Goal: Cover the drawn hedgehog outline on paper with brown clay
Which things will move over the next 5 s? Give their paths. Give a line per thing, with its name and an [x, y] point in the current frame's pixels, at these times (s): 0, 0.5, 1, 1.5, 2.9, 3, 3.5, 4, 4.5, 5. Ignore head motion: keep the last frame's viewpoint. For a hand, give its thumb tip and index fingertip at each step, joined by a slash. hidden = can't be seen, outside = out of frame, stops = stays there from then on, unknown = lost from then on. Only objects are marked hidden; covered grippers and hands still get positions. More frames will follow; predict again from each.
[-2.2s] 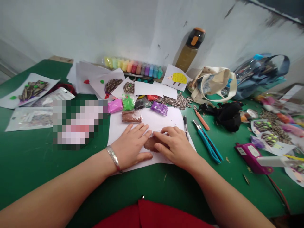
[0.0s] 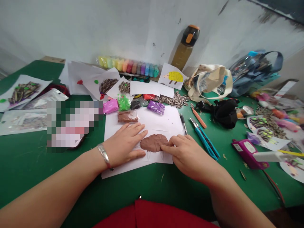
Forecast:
right hand: [175, 153]/[163, 152] [170, 154]/[155, 153] [169, 147]/[158, 145] [170, 142]/[157, 137] [181, 149]/[164, 143] [181, 151]/[165, 144] [183, 150]/[164, 143] [184, 154]/[165, 147] [181, 153]/[163, 146] [178, 150]/[161, 143]

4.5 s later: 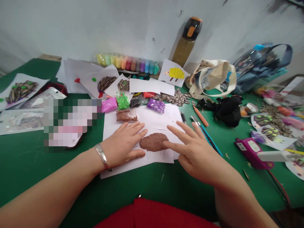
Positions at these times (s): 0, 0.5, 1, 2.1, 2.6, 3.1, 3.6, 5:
right hand: [182, 153]/[163, 146] [178, 149]/[161, 143] [178, 142]/[162, 136] [166, 138]/[151, 130] [177, 112]/[169, 109] [178, 104]/[175, 106] [172, 116]/[167, 115] [152, 149]/[151, 155]

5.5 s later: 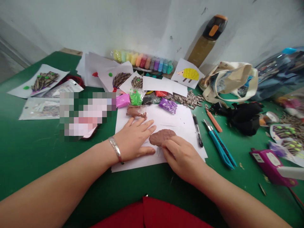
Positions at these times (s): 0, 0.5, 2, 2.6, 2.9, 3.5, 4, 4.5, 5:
striped sunflower seed: [161, 148] [162, 147] [169, 149] [176, 146] [176, 143] [175, 143] [177, 142] [179, 141] [179, 140]
right hand: [164, 148]/[162, 153] [167, 147]/[165, 152] [174, 147]/[175, 152] [180, 145]/[182, 150] [180, 142]/[181, 147] [179, 142]/[180, 148] [182, 141]/[181, 146] [182, 138]/[180, 143] [183, 137]/[181, 142]

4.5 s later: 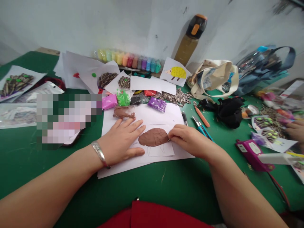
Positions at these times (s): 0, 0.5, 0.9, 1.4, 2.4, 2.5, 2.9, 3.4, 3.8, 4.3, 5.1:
striped sunflower seed: [169, 139] [169, 139] [169, 133] [167, 134] [164, 128] [163, 128] [161, 128] [160, 126] [160, 127] [156, 128] [157, 127]
right hand: [172, 136]/[170, 142] [172, 136]/[171, 141] [175, 132]/[173, 136] [172, 135]/[171, 138] [169, 129]/[167, 132] [168, 129]/[166, 132] [165, 128]/[162, 131] [165, 127]/[162, 129] [165, 128]/[162, 130] [160, 127]/[158, 130] [162, 127]/[160, 130]

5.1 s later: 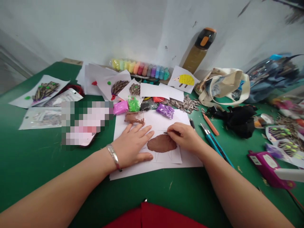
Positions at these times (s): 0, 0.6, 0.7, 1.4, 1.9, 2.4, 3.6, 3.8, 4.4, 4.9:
striped sunflower seed: [165, 133] [163, 132] [163, 134] [160, 135] [159, 134] [157, 134] [160, 133] [158, 136] [160, 133] [162, 134]
right hand: [170, 133]/[168, 136] [168, 132]/[166, 135] [167, 132]/[165, 135] [164, 132]/[161, 135] [163, 132]/[160, 136] [161, 132]/[159, 136] [163, 131]/[161, 135] [162, 133]/[160, 137] [164, 132]/[162, 136] [165, 132]/[163, 136]

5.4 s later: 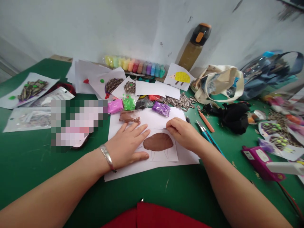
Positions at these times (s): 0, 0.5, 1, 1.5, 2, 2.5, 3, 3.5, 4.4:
striped sunflower seed: [165, 129] [164, 132] [166, 132] [167, 132] [168, 133] [169, 133] [168, 132] [156, 132] [158, 132]
right hand: [169, 127]/[168, 131] [168, 131]/[167, 135] [170, 131]/[169, 136] [171, 132]/[169, 135] [173, 133]/[171, 137] [174, 133]/[172, 136] [174, 132]/[172, 135] [161, 131]/[157, 134] [165, 131]/[160, 134]

